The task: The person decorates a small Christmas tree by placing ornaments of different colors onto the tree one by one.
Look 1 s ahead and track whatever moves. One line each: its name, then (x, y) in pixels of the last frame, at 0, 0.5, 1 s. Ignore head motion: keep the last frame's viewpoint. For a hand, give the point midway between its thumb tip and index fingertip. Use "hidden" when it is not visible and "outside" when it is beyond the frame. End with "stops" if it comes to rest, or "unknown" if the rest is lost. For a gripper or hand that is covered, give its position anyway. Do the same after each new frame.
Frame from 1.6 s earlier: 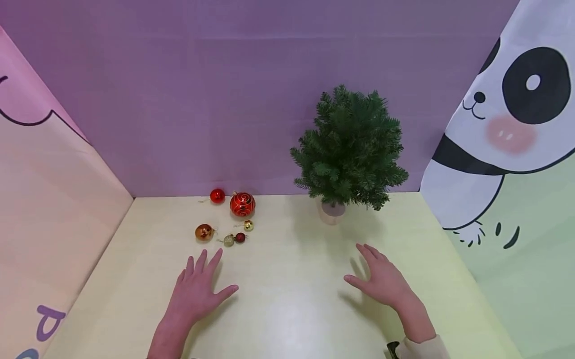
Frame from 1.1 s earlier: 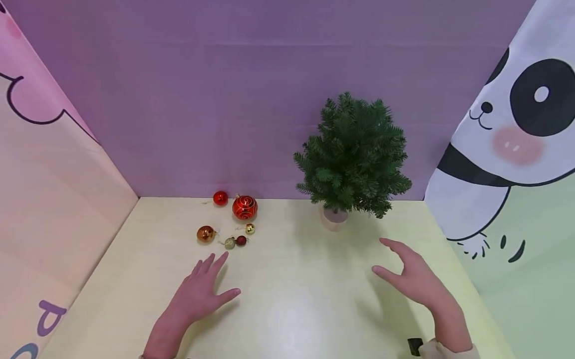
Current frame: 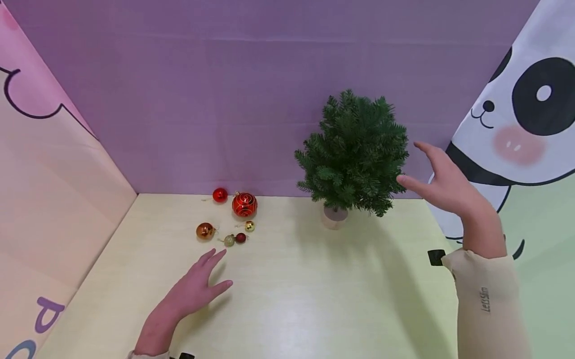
right hand: (396, 159) (381, 131) (367, 129)

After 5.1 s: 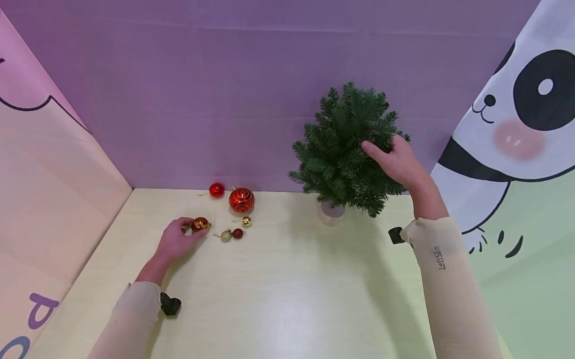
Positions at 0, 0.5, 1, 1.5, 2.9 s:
shiny copper ball ornament: (199, 225) (198, 224) (200, 221) (205, 216) (230, 209)
left hand: (195, 224) (194, 222) (194, 221) (199, 215) (226, 208)

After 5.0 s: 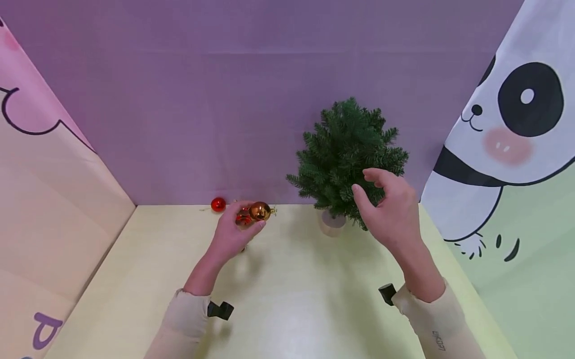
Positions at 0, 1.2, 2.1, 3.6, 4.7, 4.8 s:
shiny copper ball ornament: (260, 211) (269, 200) (275, 198) (273, 207) (286, 223) (276, 218)
left hand: (254, 213) (262, 201) (268, 198) (267, 207) (277, 207) (278, 206)
right hand: (349, 181) (296, 214) (286, 196) (285, 195) (279, 203) (279, 203)

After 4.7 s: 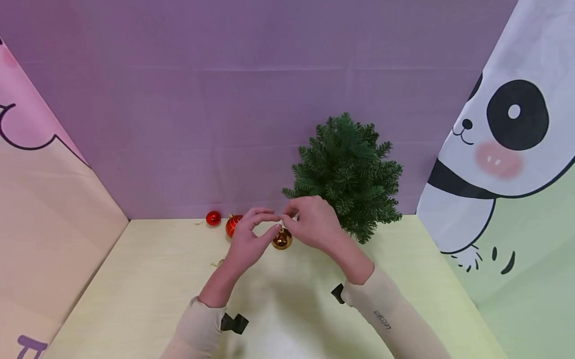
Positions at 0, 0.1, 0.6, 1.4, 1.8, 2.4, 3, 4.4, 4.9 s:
shiny copper ball ornament: (282, 238) (272, 233) (277, 239) (286, 242) (279, 236) (283, 232) (288, 223) (292, 205) (292, 204)
left hand: (273, 222) (273, 221) (274, 224) (276, 221) (273, 219) (274, 215) (279, 203) (286, 177) (284, 179)
right hand: (275, 217) (275, 218) (273, 220) (276, 220) (279, 220) (280, 213) (287, 202) (295, 185) (292, 184)

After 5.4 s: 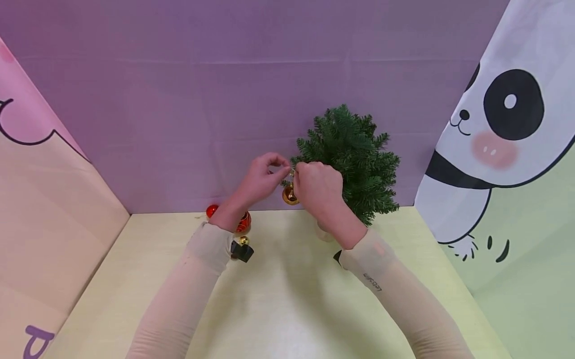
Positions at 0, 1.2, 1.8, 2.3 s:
left hand: (283, 169) (281, 182) (276, 185) (271, 193)
right hand: (291, 175) (291, 184) (291, 175) (316, 151)

